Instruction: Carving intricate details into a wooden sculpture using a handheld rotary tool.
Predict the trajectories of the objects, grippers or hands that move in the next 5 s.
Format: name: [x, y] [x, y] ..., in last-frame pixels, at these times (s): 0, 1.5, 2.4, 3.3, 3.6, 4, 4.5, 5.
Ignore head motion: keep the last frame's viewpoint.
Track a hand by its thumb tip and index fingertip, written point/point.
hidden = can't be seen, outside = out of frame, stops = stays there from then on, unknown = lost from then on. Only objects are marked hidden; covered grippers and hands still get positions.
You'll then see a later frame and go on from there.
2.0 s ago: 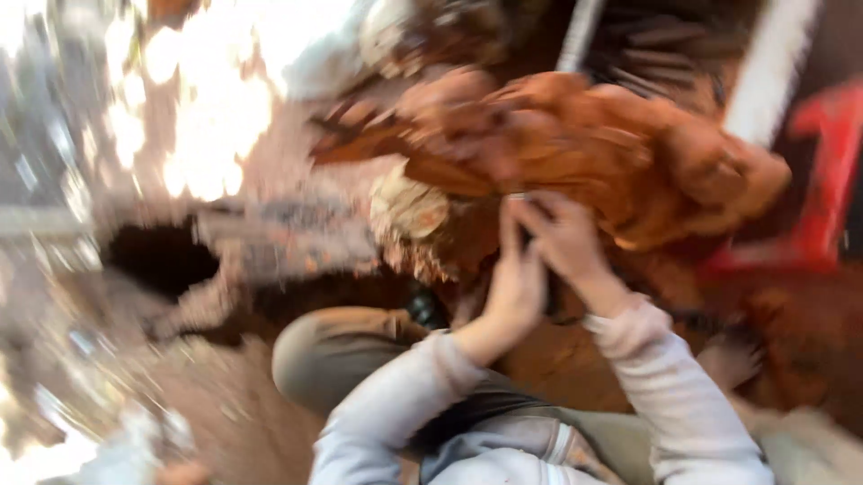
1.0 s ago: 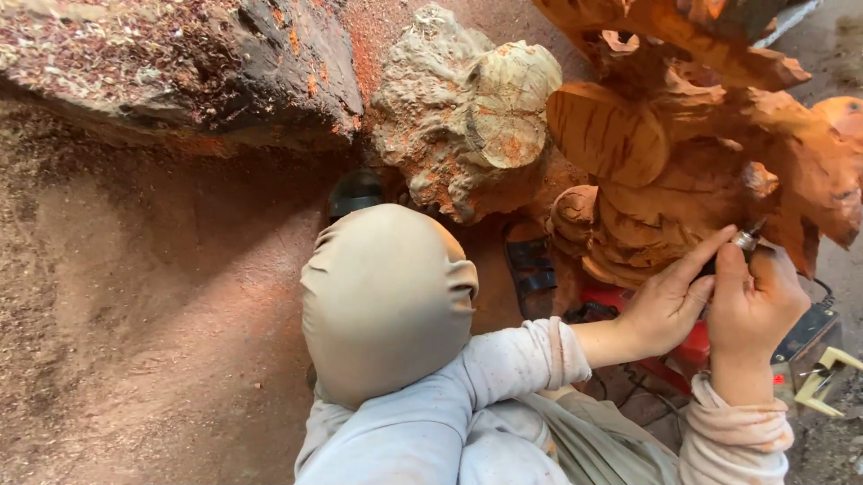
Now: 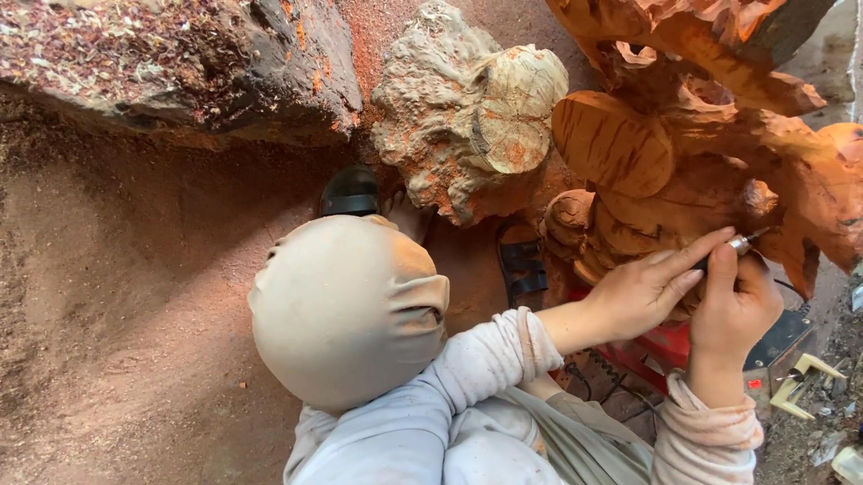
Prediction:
black handheld rotary carving tool: [715, 260] [728, 259] [725, 260] [723, 253] [726, 253] [726, 269] [731, 275] [735, 274]
left hand: [696, 280]/[722, 234] [701, 276]/[728, 228] [706, 279]/[726, 228] [701, 269]/[726, 225] [708, 268]/[735, 220] [706, 291]/[725, 238] [715, 297]/[733, 241] [721, 294]/[739, 240]
right hand: [725, 250]/[712, 273] [735, 242]/[719, 267] [736, 240]/[725, 256] [738, 233]/[724, 261] [749, 236]/[726, 255] [737, 251]/[725, 270] [744, 256]/[734, 265] [752, 252]/[739, 264]

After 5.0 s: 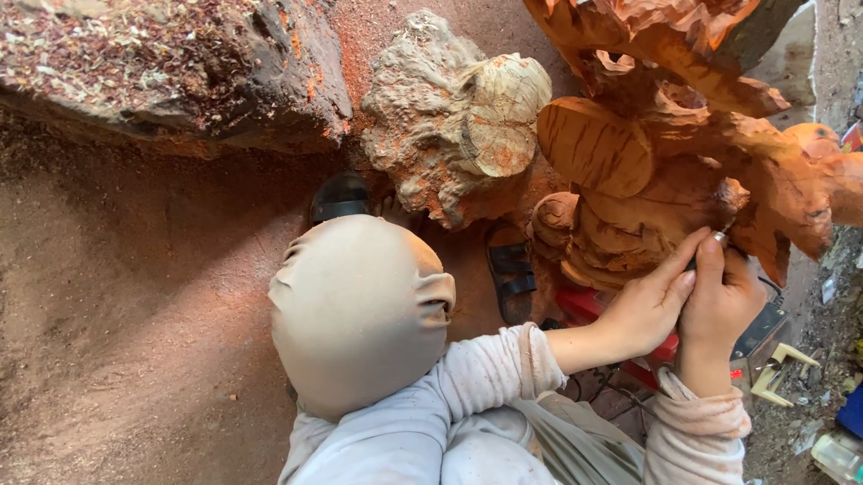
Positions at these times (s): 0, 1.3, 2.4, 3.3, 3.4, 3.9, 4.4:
black handheld rotary carving tool: [700, 264] [719, 286] [714, 283] [703, 272] [702, 272] [687, 285] [692, 294]
left hand: [690, 281]/[703, 231] [713, 310]/[721, 249] [703, 305]/[714, 247] [688, 295]/[709, 240] [686, 293]/[706, 239] [680, 308]/[689, 249] [688, 318]/[700, 259]
right hand: [712, 244]/[701, 255] [730, 270]/[721, 293] [725, 263]/[715, 280] [717, 260]/[704, 271] [717, 260]/[701, 272] [691, 270]/[692, 273] [706, 277]/[704, 308]

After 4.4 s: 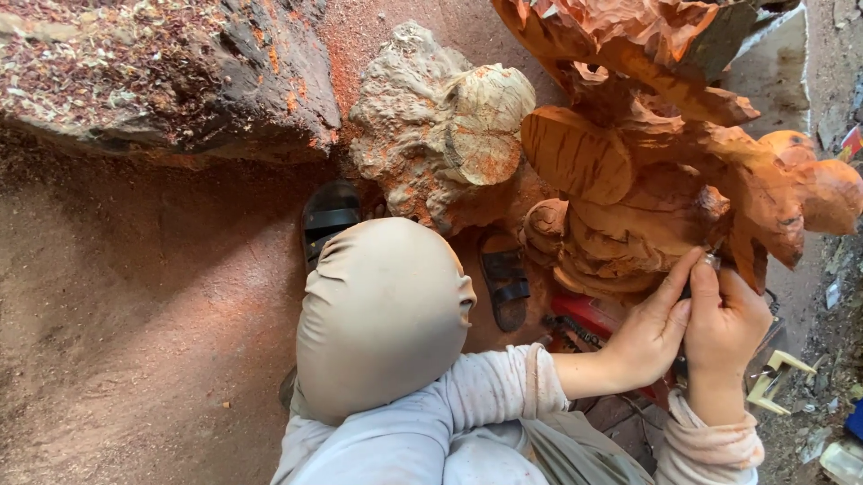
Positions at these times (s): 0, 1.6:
black handheld rotary carving tool: [692, 286] [605, 341]
left hand: [688, 309]/[696, 250] [622, 331]/[618, 290]
right hand: [705, 269]/[706, 300] [657, 362]/[647, 361]

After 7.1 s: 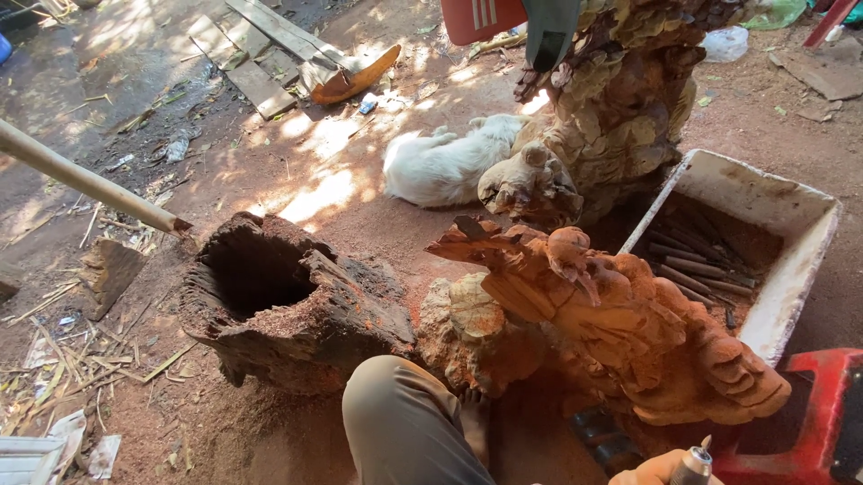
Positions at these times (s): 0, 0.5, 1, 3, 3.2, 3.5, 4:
black handheld rotary carving tool: hidden [692, 446] [676, 460] outside outside outside [647, 462]

